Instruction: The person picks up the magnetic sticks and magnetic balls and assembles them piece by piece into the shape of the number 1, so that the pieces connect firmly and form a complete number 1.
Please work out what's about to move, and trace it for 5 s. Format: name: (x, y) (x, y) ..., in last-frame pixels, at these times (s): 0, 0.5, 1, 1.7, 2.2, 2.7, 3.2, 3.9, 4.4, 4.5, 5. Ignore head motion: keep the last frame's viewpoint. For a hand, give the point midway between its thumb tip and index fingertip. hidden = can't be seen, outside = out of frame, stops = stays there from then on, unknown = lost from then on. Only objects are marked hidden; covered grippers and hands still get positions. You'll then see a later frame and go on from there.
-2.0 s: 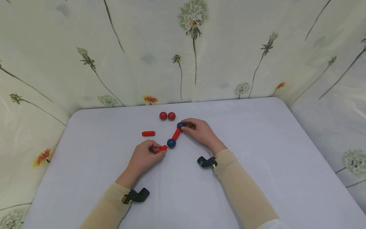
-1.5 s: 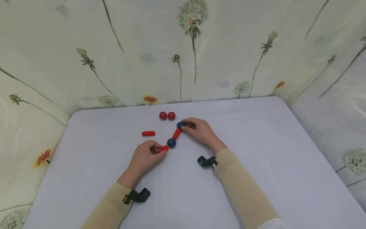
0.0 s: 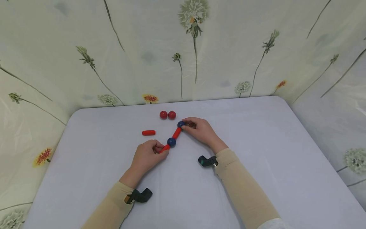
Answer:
left hand: (173, 148) (174, 149) (174, 148) (174, 148) (175, 148) (172, 146) (173, 148) (171, 145) (161, 125) (161, 122) (166, 116)

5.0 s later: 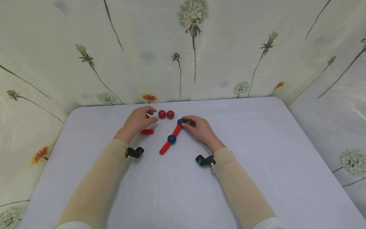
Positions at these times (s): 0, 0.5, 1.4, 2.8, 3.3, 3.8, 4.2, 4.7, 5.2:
red magnetic ball: (162, 114) (162, 114) (161, 114) (145, 134) (150, 148) (154, 154) stops
left hand: (165, 116) (169, 114) (170, 116) (156, 135) (161, 148) (165, 153) stops

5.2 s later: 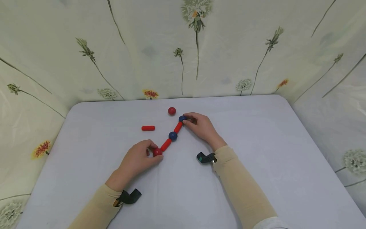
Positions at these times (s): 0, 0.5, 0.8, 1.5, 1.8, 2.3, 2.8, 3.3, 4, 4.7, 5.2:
right hand: (191, 119) (191, 118) (191, 118) (191, 118) (193, 117) (187, 128) (183, 133) stops

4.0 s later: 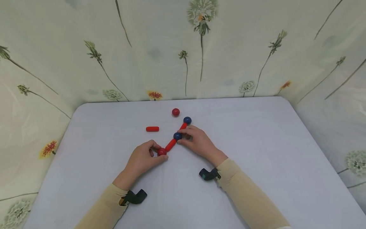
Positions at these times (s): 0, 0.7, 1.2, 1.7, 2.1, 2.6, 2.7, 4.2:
red magnetic ball: (162, 152) (162, 152) (165, 153) (166, 154) (167, 154) (168, 155) (168, 155) (170, 151)
left hand: (172, 152) (172, 152) (174, 153) (175, 154) (175, 154) (178, 155) (178, 155) (158, 129)

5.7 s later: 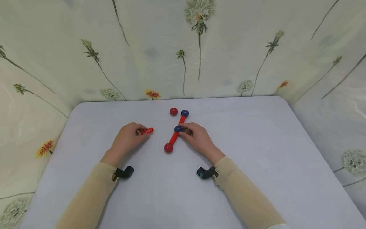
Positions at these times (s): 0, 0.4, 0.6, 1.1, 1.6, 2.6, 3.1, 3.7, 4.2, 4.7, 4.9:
red magnetic stick: (148, 131) (147, 138) (147, 141) (151, 147) (153, 150) (158, 152) (159, 154) (161, 154) stops
left hand: (157, 132) (156, 139) (156, 141) (160, 147) (161, 151) (166, 153) (167, 154) stops

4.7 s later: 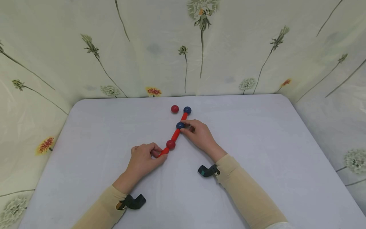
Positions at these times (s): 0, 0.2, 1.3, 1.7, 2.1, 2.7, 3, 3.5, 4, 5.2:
red magnetic ball: (175, 109) (175, 109) (175, 109) (175, 109) (175, 109) (175, 109) (175, 109) (175, 109) (172, 108) (150, 122)
left hand: (172, 152) (171, 152) (170, 150) (167, 138) (170, 119) (180, 110) (183, 109) (183, 110) (179, 108) (163, 122)

